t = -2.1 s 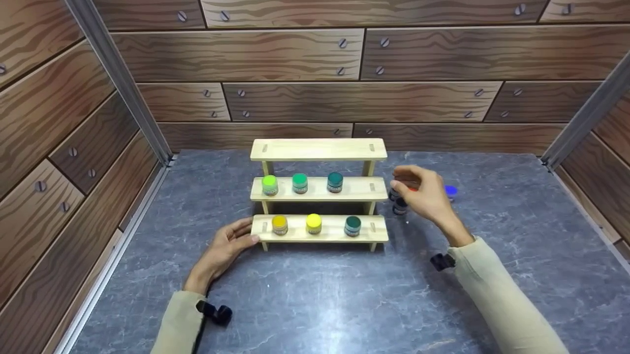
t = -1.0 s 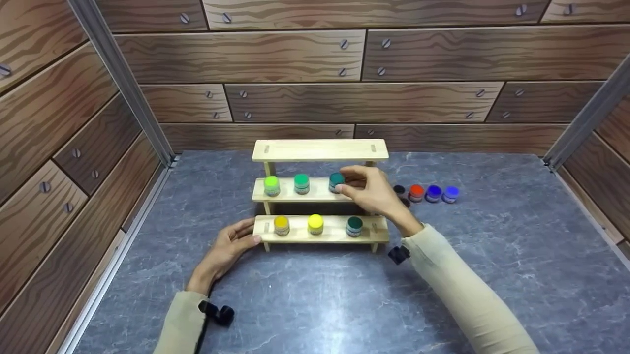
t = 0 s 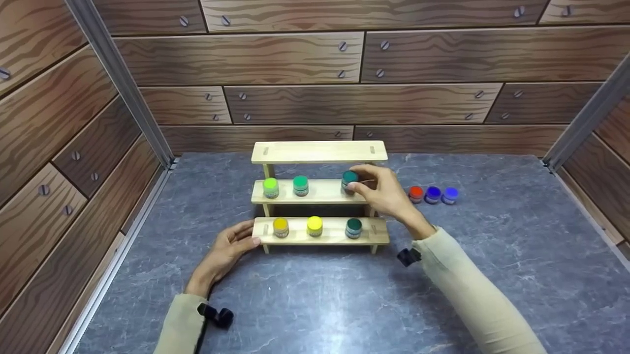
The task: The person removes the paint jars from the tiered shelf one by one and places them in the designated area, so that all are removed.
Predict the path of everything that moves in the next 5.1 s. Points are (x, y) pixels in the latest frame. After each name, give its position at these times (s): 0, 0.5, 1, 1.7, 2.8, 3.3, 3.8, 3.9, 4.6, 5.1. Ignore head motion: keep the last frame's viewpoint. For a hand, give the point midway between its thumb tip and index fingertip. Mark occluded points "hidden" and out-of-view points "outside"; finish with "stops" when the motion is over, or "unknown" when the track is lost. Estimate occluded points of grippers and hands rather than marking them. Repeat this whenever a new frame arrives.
paint jar with teal lid: (349, 181) (370, 180) (394, 181) (418, 191) (419, 208) stops
right hand: (356, 183) (376, 182) (400, 182) (423, 192) (426, 210) (424, 195) (393, 183) (384, 182) (328, 182) (310, 188)

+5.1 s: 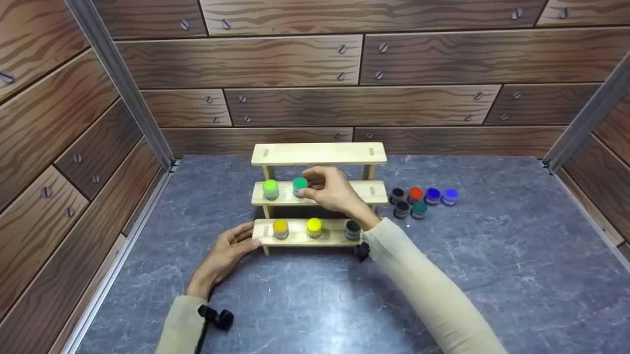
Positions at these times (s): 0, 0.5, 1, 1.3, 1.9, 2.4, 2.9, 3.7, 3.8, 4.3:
paint jar with green lid: (300, 187) (300, 187) (323, 179) (343, 177) (388, 175) (417, 181) (435, 197) (437, 211) stops
right hand: (310, 189) (308, 190) (329, 183) (348, 181) (392, 179) (420, 184) (438, 199) (442, 213) (442, 213) (441, 206)

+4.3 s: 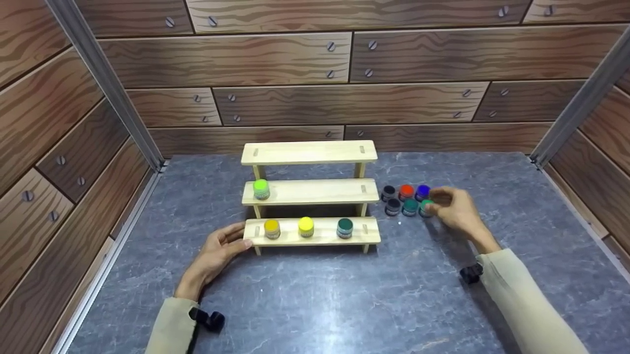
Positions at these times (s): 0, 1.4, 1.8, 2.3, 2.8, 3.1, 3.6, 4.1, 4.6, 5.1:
paint jar with lime lid: (261, 189) (261, 189) (261, 189) (262, 189) (262, 188) (274, 183) (319, 174) (357, 174) (396, 177) (433, 181)
right hand: (432, 203) (313, 180) (285, 184) (272, 189) (269, 191) (282, 187) (324, 178) (362, 178) (400, 180) (437, 183)

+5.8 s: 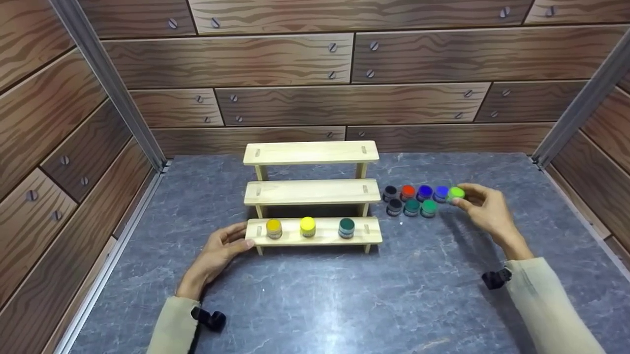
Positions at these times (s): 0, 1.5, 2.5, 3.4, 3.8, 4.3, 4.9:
paint jar with lime lid: (455, 196) (445, 208) hidden (445, 208) stops
paint jar with dark green lid: (346, 228) (346, 228) (346, 228) (346, 228) (347, 228) (350, 228) (372, 226)
right hand: (458, 197) (453, 205) (411, 203) (361, 229) (353, 230) (355, 230) (377, 228)

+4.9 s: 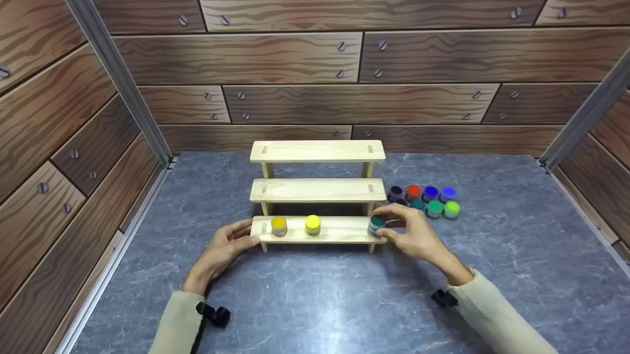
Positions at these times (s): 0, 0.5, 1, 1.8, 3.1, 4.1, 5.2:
paint jar with dark green lid: (377, 225) (394, 219) (405, 221) (410, 224) hidden (411, 223) (411, 223)
right hand: (381, 227) (399, 221) (410, 223) (418, 223) (388, 214) (344, 223) (319, 228)

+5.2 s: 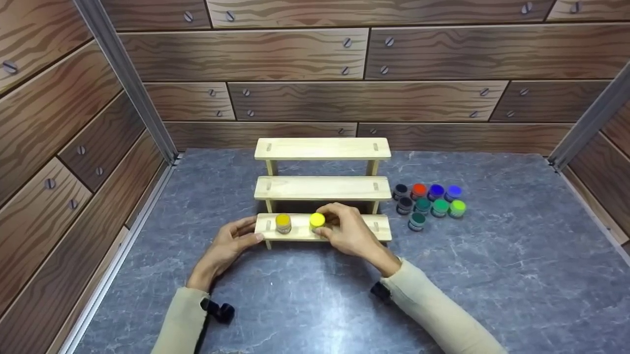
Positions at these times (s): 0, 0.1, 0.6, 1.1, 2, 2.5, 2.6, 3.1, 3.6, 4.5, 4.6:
paint jar with bright yellow lid: (317, 222) (318, 221) (340, 219) (366, 215) (416, 207) (433, 209) (434, 210) (435, 216) stops
right hand: (323, 226) (325, 225) (346, 223) (372, 219) (422, 211) (439, 211) (440, 212) (442, 219) (440, 224) (428, 208) (422, 205)

